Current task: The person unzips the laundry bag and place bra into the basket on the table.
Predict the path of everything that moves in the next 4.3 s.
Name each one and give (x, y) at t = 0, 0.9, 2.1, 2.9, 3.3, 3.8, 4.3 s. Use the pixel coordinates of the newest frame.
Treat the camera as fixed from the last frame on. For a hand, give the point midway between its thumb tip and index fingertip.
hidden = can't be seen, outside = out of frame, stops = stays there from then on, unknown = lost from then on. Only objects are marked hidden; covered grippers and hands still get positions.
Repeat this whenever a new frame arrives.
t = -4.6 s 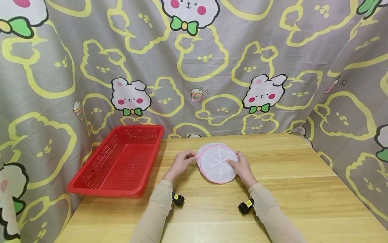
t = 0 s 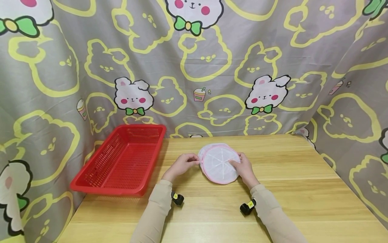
left hand: (200, 164) (200, 165) (199, 157) (199, 152) (200, 150) (202, 151) (202, 152)

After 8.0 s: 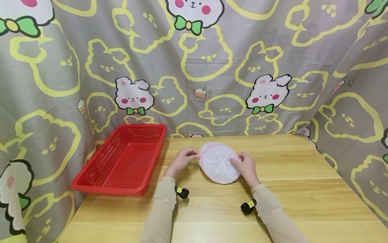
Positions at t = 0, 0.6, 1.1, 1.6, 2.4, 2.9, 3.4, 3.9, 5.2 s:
left hand: (200, 157) (200, 157) (200, 158) (201, 158) (200, 161) (200, 162) (200, 163) stops

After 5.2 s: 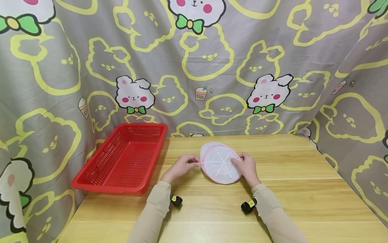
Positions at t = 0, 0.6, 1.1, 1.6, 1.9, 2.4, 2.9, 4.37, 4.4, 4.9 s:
left hand: (200, 166) (200, 167) (201, 168) (201, 169) (201, 169) (201, 167) (201, 163) (201, 153) stops

